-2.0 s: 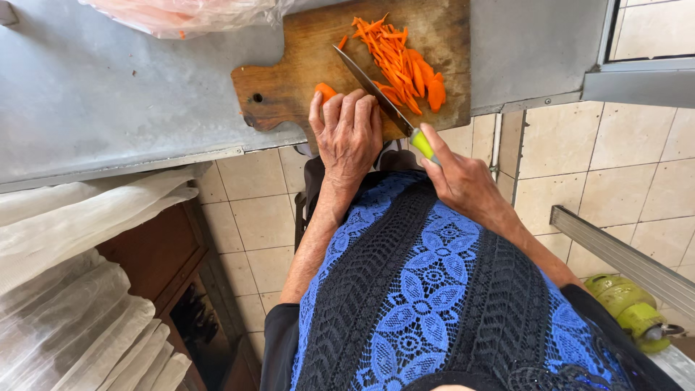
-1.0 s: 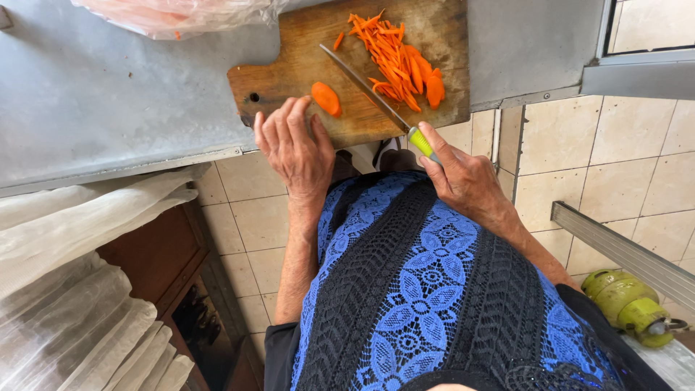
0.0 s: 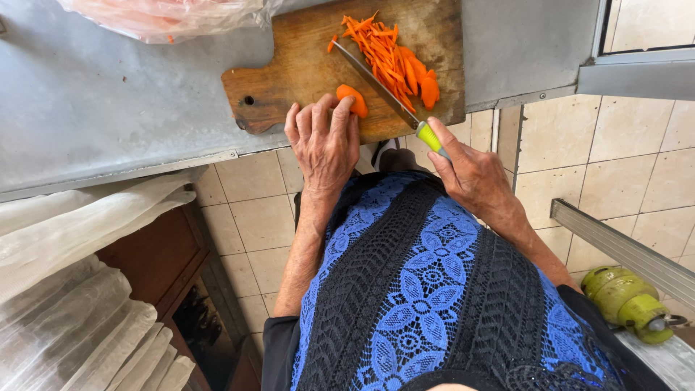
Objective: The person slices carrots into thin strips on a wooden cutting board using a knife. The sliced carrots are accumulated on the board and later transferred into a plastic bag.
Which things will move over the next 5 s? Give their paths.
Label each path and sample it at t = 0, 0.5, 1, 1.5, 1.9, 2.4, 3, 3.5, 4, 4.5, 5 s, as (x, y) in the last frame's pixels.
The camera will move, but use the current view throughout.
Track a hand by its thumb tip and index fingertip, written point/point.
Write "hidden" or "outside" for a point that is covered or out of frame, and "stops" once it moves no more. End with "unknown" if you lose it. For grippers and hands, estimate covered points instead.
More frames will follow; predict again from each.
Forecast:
kitchen knife with green and grey handle: (397, 105) (394, 120) (379, 103) (385, 120) (364, 90) (374, 110) (387, 121) (369, 99) (361, 106) (377, 118) (360, 106)
right hand: (432, 156)/(434, 117) (433, 170)/(435, 130) (417, 151)/(415, 110) (425, 168)/(419, 130) (402, 137)/(399, 97) (412, 156)/(406, 115) (424, 168)/(419, 126) (410, 147)/(407, 107) (402, 150)/(395, 109) (419, 161)/(413, 120) (404, 151)/(395, 109)

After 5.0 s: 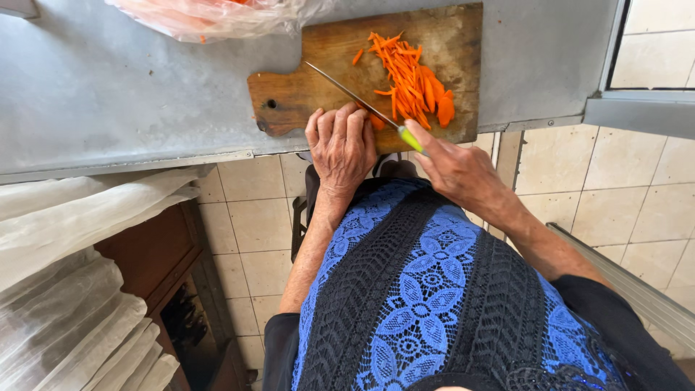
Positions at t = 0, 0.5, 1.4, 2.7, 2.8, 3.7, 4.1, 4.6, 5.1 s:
kitchen knife with green and grey handle: (379, 114) (399, 133) (399, 134) (397, 131) (395, 131) (396, 134) (377, 105) (384, 125) (386, 118)
right hand: (418, 160)/(414, 120) (435, 177)/(433, 135) (435, 179)/(432, 137) (431, 176)/(429, 136) (426, 174)/(425, 134) (425, 175)/(425, 134) (411, 149)/(409, 107) (415, 167)/(412, 123) (416, 165)/(418, 123)

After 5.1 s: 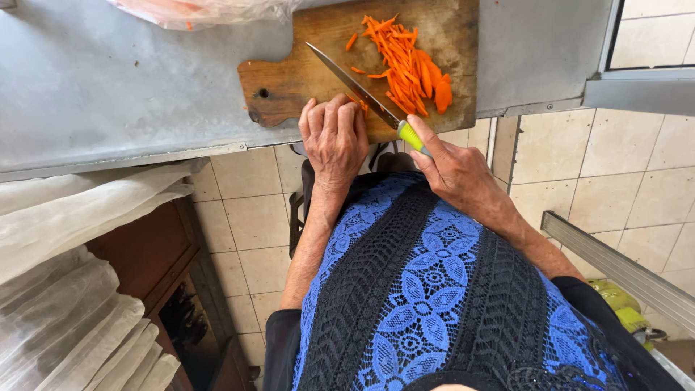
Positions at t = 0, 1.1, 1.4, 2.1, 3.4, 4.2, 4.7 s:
kitchen knife with green and grey handle: (381, 110) (419, 97) (411, 96) (417, 96) (446, 90) (387, 123) (439, 94)
left hand: (357, 108)/(354, 106) (408, 142)/(415, 127) (402, 141)/(406, 130) (361, 115)/(368, 104) (389, 85)/(394, 76) (356, 119)/(356, 111) (378, 109)/(384, 96)
right hand: (413, 157)/(414, 114) (448, 147)/(459, 103) (441, 147)/(449, 105) (444, 147)/(455, 104) (468, 144)/(482, 105) (421, 167)/(423, 127) (464, 148)/(477, 107)

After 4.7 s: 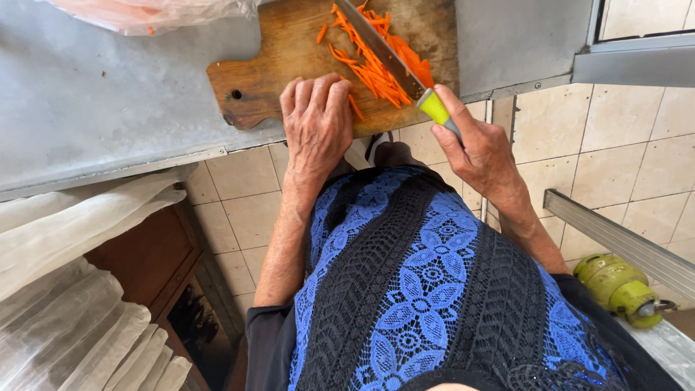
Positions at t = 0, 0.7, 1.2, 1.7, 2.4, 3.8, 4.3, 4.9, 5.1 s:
kitchen knife with green and grey handle: (403, 75) (409, 78) (407, 79) (395, 84) (384, 97) (374, 82) (348, 126) (369, 102) (369, 102)
left hand: (343, 97)/(347, 82) (379, 93)/(381, 82) (372, 92)/(372, 83) (350, 91)/(347, 83) (353, 112)/(354, 99) (345, 110)/(349, 90) (265, 112)/(263, 109) (379, 116)/(375, 88) (353, 98)/(343, 68)
right hand: (435, 128)/(443, 84) (443, 131)/(451, 89) (441, 134)/(448, 91) (429, 139)/(436, 95) (416, 144)/(417, 103) (408, 126)/(406, 83) (388, 164)/(381, 124) (424, 130)/(412, 105) (425, 133)/(417, 107)

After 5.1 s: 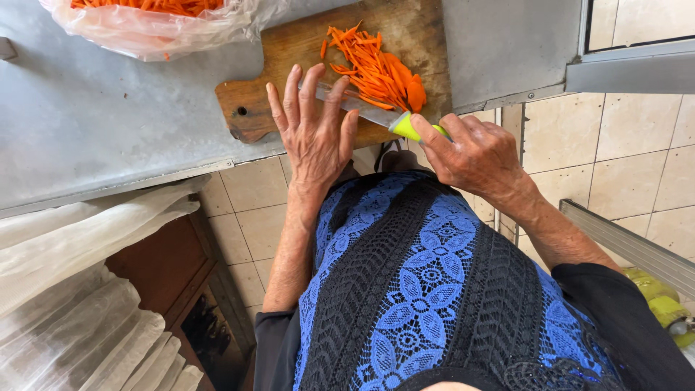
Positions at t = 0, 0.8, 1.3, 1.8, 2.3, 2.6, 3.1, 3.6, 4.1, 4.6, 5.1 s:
kitchen knife with green and grey handle: (375, 112) (421, 110) (424, 49) (423, 82) stops
left hand: (355, 110)/(345, 82) (312, 116)/(310, 95) (312, 130)/(308, 124) (335, 155)/(333, 147) (328, 137)/(326, 129) (328, 121)/(326, 112) (330, 135)/(329, 128) (336, 155)/(336, 147) (324, 176)/(323, 170) (320, 193)/(320, 187) (332, 185)/(331, 179)
right hand: (426, 141)/(416, 116) (464, 154)/(471, 127) (461, 109)/(466, 84) (480, 177)/(478, 170) (392, 141)/(393, 140) (437, 51)/(440, 52) (436, 39)/(438, 38) (378, 132)/(372, 128) (336, 195)/(327, 191) (352, 205)/(342, 195) (448, 153)/(447, 119)

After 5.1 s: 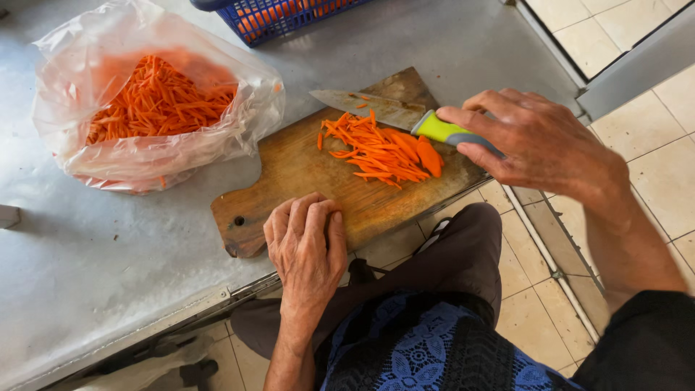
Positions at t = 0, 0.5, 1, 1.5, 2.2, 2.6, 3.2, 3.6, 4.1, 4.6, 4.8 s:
kitchen knife with green and grey handle: (414, 119) (422, 117) (429, 165) (510, 151) (536, 171) (533, 154) (429, 201) (442, 190) (433, 201) (425, 210) (425, 212)
oval carrot slice: hidden hidden hidden hidden hidden (395, 133) (370, 224) (385, 197) (387, 192) stops
left hand: (338, 206)/(334, 199) (342, 203)/(342, 195) (380, 144)/(381, 124) (354, 122)/(352, 113) (400, 138)/(408, 129) (389, 143)/(390, 131) (361, 226)/(357, 218) (375, 195)/(380, 177) (374, 202)/(376, 183) (373, 215)/(380, 185) (375, 216)/(382, 186)
right hand: (461, 151)/(446, 113) (477, 141)/(443, 109) (485, 180)/(455, 161) (560, 188)/(537, 149) (580, 207)/(571, 162) (586, 201)/(570, 155) (491, 237)/(450, 185) (502, 220)/(471, 175) (483, 229)/(448, 180) (474, 241)/(436, 185) (470, 241)/(433, 184)

